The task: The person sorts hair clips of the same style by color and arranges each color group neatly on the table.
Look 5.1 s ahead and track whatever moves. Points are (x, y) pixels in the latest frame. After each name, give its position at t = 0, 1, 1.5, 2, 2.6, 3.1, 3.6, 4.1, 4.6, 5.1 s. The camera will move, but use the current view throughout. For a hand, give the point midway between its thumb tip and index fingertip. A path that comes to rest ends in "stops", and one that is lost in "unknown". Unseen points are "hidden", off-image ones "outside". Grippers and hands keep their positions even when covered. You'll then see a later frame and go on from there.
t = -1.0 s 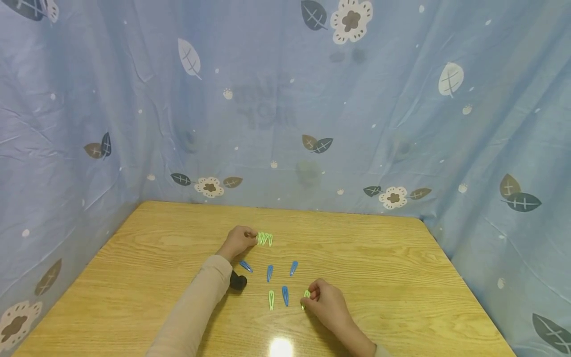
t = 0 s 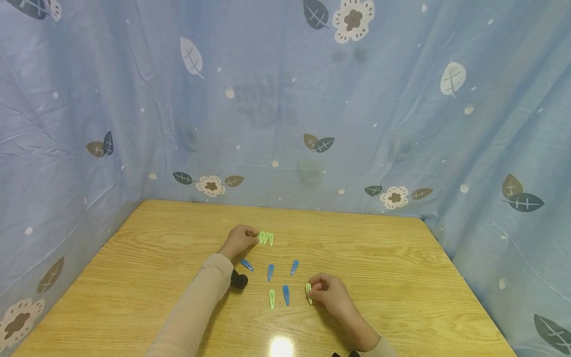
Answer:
light green hair clip: (309, 294) (299, 268) (287, 251) (279, 241) (277, 239) stops
right hand: (309, 292) (301, 266) (290, 250) (282, 239) (279, 237) (278, 239) (279, 237) (284, 241) (283, 263) (279, 286)

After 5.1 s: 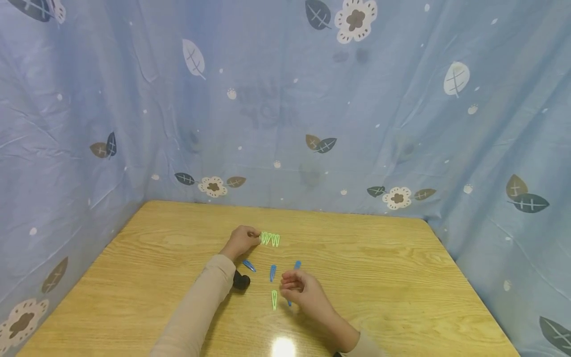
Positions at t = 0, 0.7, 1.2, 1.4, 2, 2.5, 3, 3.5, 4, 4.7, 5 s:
light green hair clip: (274, 298) (274, 298) (272, 296) (270, 296) (279, 282) (285, 273) (286, 248) (285, 242) stops
right hand: (281, 287) (276, 297) (272, 300) (271, 301) (280, 282) (285, 271) (289, 246) (287, 239) stops

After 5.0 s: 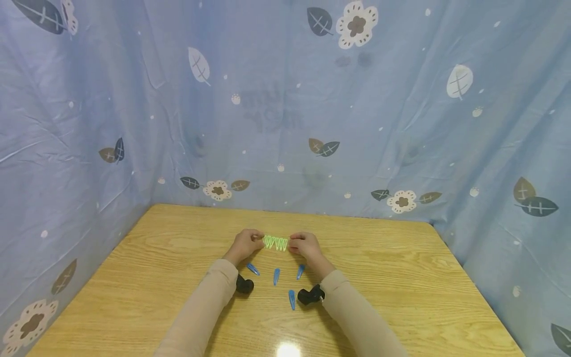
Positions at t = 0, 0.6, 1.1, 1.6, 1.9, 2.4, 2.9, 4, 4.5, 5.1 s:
blue hair clip: (252, 269) (252, 269) (252, 269) (252, 269) (254, 269) (251, 268) (250, 269) (252, 262) (256, 257) (260, 252)
left hand: (265, 241) (264, 241) (248, 246) (248, 266) (251, 268) (250, 268) (250, 269) (252, 259) (256, 254) (261, 250)
right hand: (291, 241) (305, 250) (310, 267) (306, 270) stops

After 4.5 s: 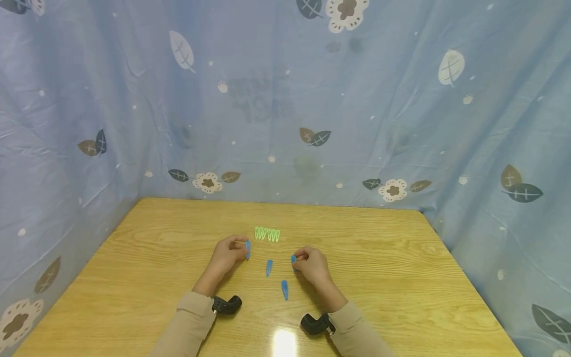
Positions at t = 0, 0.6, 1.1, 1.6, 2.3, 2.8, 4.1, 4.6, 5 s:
blue hair clip: (294, 260) (294, 260) (293, 260) (294, 260) (293, 260) (294, 260) (286, 255) (270, 247) (262, 248)
right hand: (296, 263) (295, 263) (295, 263) (295, 263) (295, 264) (295, 263) (289, 254) (272, 246) (264, 247)

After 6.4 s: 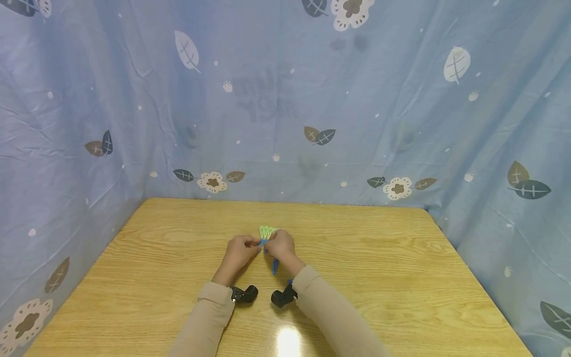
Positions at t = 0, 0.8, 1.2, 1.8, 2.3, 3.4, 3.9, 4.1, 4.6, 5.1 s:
blue hair clip: (275, 267) (275, 267) (275, 267) (275, 265) (275, 264) (276, 263) (273, 248) stops
right hand: (271, 250) (280, 257) (279, 267) (277, 268) (277, 268) (277, 262) (275, 246) stops

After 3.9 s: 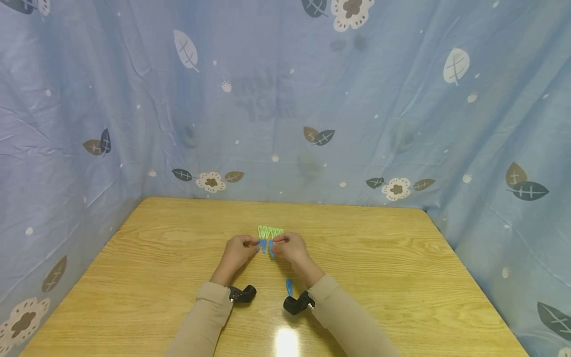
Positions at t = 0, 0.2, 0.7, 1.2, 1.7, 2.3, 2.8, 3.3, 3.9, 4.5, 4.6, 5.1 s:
right hand: (273, 246) (272, 246) (272, 248) (272, 248) (271, 246) (283, 257) (291, 278) (295, 294) (294, 296) (291, 291) (291, 290) (289, 285)

